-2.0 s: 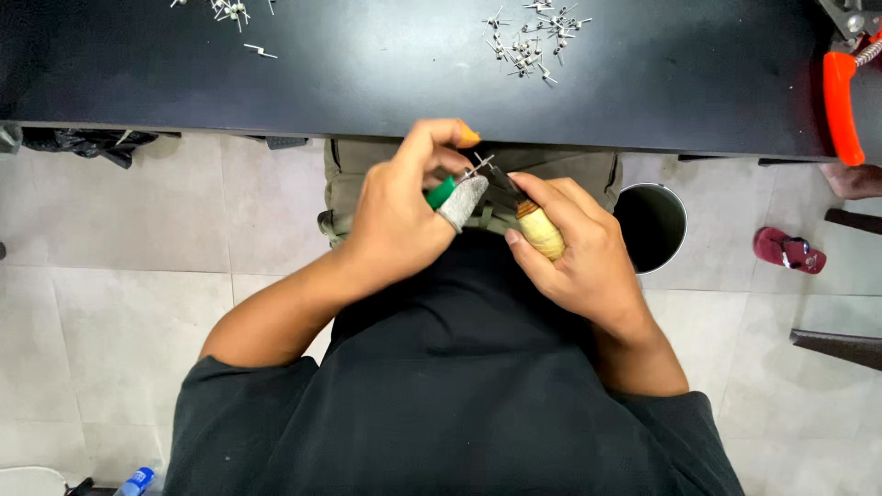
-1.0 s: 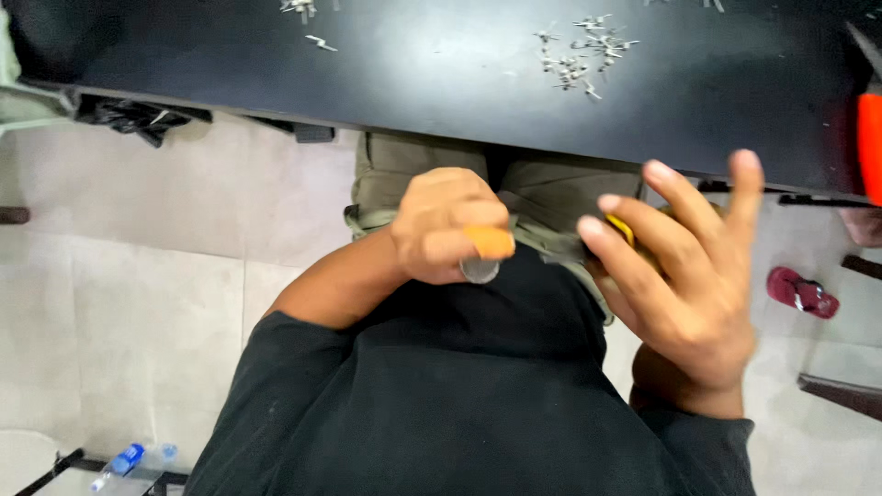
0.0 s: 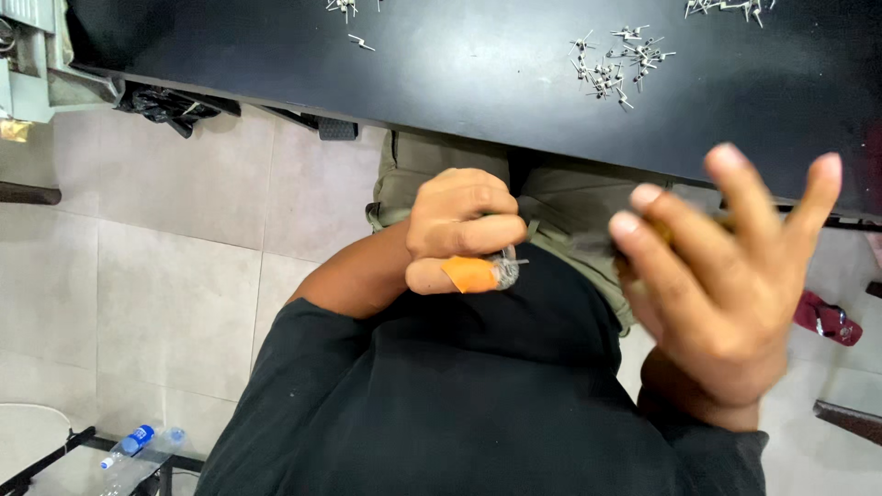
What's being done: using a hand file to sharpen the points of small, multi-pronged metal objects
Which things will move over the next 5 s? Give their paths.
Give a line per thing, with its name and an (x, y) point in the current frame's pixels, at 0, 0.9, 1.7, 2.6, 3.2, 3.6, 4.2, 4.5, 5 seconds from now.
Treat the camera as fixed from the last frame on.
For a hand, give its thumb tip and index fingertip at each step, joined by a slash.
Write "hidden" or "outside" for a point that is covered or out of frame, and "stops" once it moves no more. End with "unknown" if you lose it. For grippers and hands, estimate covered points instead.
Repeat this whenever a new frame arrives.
pliers with yellow wrapped handle: (637, 255) (688, 72) (698, 198) (593, 223) (599, 218) (588, 214) stops
green-handled rod tool: hidden (318, 13) hidden (517, 168) (502, 135) (508, 159) stops
small pronged metal spring: hidden hidden hidden (571, 144) (563, 107) (566, 133) (577, 129) (576, 129) (568, 138)
left hand: (496, 237)/(488, 247) outside (575, 195)/(620, 192) (561, 164)/(577, 139) (548, 130)/(561, 99) (549, 155)/(565, 126) (524, 134)/(569, 118) (546, 138)/(569, 124) (552, 153)/(572, 141)
right hand: (634, 238)/(622, 224) (653, 72)/(678, 41) (619, 197)/(667, 172) (560, 221)/(586, 166) (566, 220)/(592, 166) (558, 216)/(583, 160) stops

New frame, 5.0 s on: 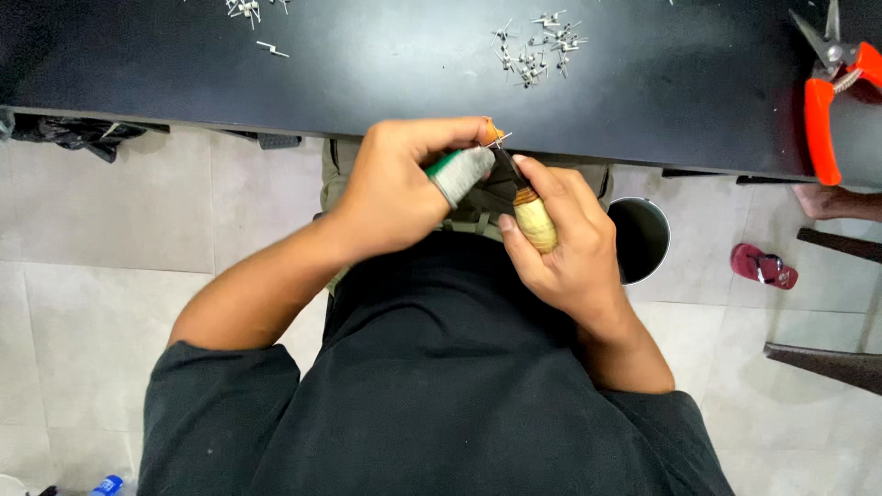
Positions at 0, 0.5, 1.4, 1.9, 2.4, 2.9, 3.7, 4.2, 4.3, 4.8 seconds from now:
pliers with yellow wrapped handle: (532, 212) (529, 217) (611, 217) (615, 27) (673, 14) (665, 143) (630, 196) (553, 222) (547, 220) (544, 216)
green-handled rod tool: (441, 164) (440, 156) (447, 157) (211, 62) (381, 141) (497, 192) (506, 201) (465, 165) (461, 167) (461, 170)
small pronged metal spring: hidden hidden hidden hidden hidden hidden (551, 191) (520, 135) (520, 138) (519, 143)
left hand: (487, 155)/(504, 141) (482, 153)/(494, 130) (483, 160)/(498, 140) (233, 64)/outside (427, 126)/(434, 91) (529, 178)/(553, 168) (538, 195)/(562, 177) (517, 163)/(533, 136) (513, 162)/(529, 137) (514, 167)/(528, 143)
right hand: (505, 213)/(517, 158) (501, 223)/(515, 166) (560, 225)/(589, 163) (601, 51)/(597, 21) (628, 19)/outside (582, 153)/(633, 115) (551, 186)/(601, 164) (513, 226)/(544, 163) (508, 226)/(538, 167) (513, 219)/(534, 165)

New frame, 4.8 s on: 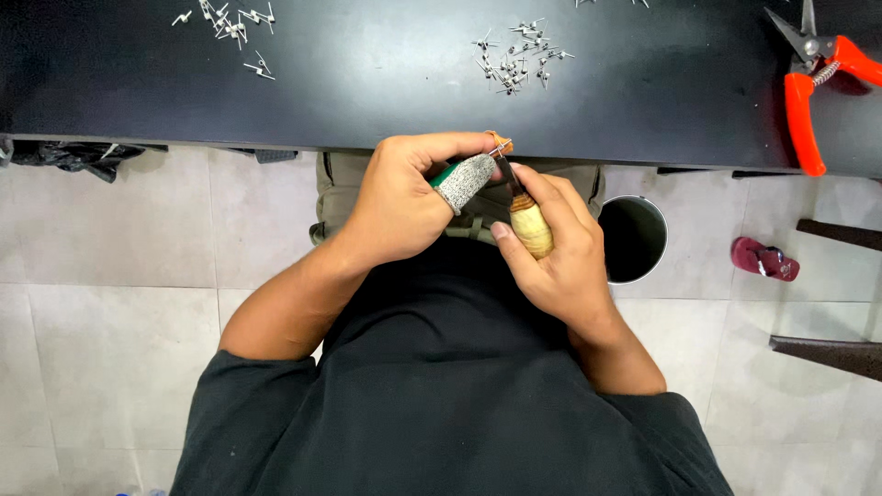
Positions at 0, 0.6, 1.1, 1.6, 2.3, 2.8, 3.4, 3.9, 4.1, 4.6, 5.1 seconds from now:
pliers with yellow wrapped handle: (528, 218) (524, 213) (519, 216) (520, 229) (517, 235) (522, 241) (621, 48) (634, 13) (627, 26) (624, 172) (581, 190)
green-handled rod tool: (442, 176) (431, 165) (432, 167) (434, 169) (434, 170) (434, 173) (224, 76) (347, 135) (429, 173) (489, 207) (463, 199)
left hand: (494, 171)/(506, 147) (481, 158)/(499, 140) (463, 156)/(486, 141) (471, 165)/(488, 142) (474, 170)/(491, 150) (471, 175)/(488, 155) (246, 75)/(255, 11) (391, 115)/(398, 79) (467, 161)/(482, 131) (509, 199)/(536, 185) (509, 192)/(531, 173)
right hand: (498, 222)/(515, 168) (500, 213)/(511, 161) (493, 216)/(506, 164) (493, 234)/(502, 179) (490, 245)/(500, 186) (500, 252)/(504, 189) (585, 69)/(598, 35) (576, 31)/outside (562, 41)/(596, 10) (545, 180)/(580, 152) (529, 197)/(575, 146)

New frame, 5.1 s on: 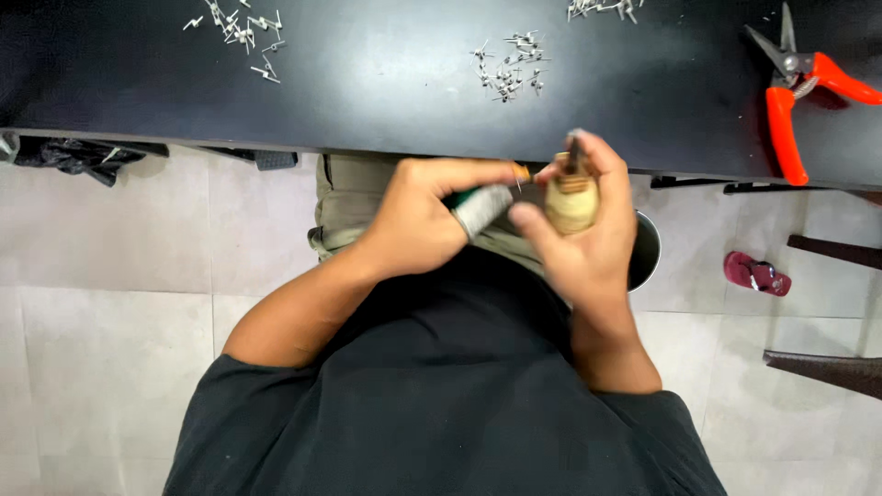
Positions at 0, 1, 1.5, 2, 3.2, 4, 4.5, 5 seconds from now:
pliers with yellow wrapped handle: (572, 193) (526, 225) (519, 220) (511, 222) (513, 226) (515, 232) (506, 232) (553, 266)
green-handled rod tool: (459, 198) (452, 183) hidden hidden (429, 185) (429, 196) (429, 202) hidden
small pronged metal spring: (518, 183) (496, 156) (490, 142) (478, 160) (476, 158) (464, 174) hidden hidden
left hand: (503, 193)/(523, 175) (477, 169)/(496, 152) (452, 156)/(481, 137) (472, 182)/(488, 161) (468, 178)/(477, 159) (464, 186)/(459, 157) (461, 173)/(460, 163) (458, 276)/(444, 282)
right hand: (522, 199)/(566, 151) (500, 230)/(509, 176) (495, 227)/(503, 171) (490, 226)/(494, 174) (491, 238)/(497, 181) (495, 241)/(493, 189) (505, 226)/(496, 180) (535, 255)/(522, 255)

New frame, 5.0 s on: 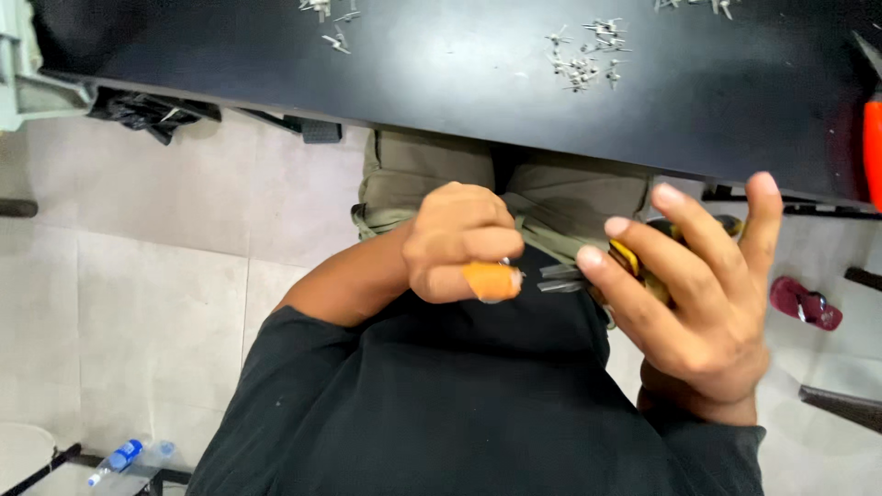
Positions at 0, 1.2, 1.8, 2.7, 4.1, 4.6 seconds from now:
pliers with yellow wrapped handle: (627, 266) (774, 84) (774, 84) (774, 84) (631, 72) (732, 34)
green-handled rod tool: hidden (527, 174) (563, 184) (549, 180) (455, 101) (534, 126)
red-handled snips: (874, 117) (874, 117) (626, 186) (645, 192) outside outside
left hand: (516, 265)/(500, 269) (551, 113)/(565, 113) (591, 122)/(599, 125) (572, 119)/(584, 120) (503, 87)/(501, 49) (548, 124)/(586, 87)
right hand: (597, 253)/(585, 251) (844, 134)/outside (595, 226)/(648, 147) (636, 206)/(671, 147) (627, 85)/(632, 56) (653, 39)/(706, 6)

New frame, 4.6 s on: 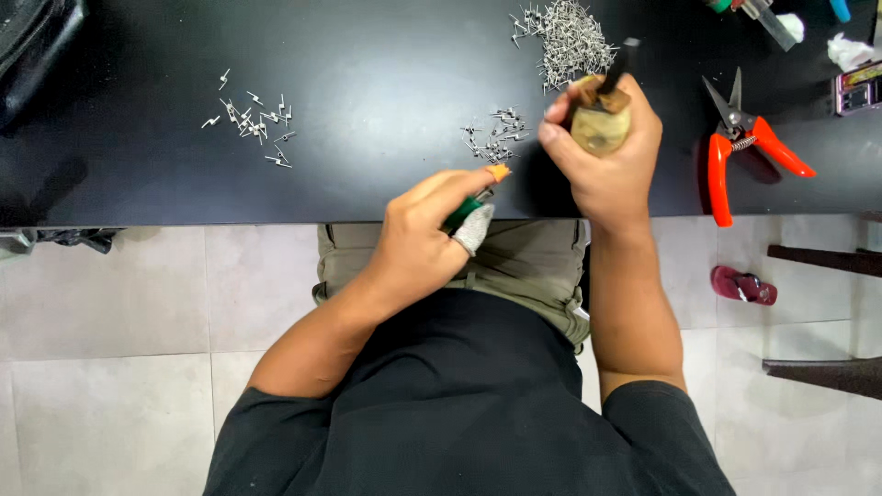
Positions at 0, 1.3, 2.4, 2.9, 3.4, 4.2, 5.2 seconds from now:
pliers with yellow wrapped handle: (602, 116) (532, 272) (526, 273) (523, 278) (525, 278) (534, 277) (518, 281)
green-handled rod tool: (464, 212) (456, 235) hidden hidden (450, 238) hidden hidden
left hand: (476, 207)/(500, 177) (496, 225)/(504, 205) (475, 228)/(490, 212) (466, 226)/(493, 214) (482, 232)/(492, 214) (477, 235)/(492, 228) (470, 236)/(474, 222)
right hand: (544, 127)/(577, 101) (501, 279)/(517, 226) (502, 275)/(507, 231) (501, 278)/(507, 233) (501, 284)/(507, 236) (507, 285)/(511, 234) (507, 282)/(504, 240)

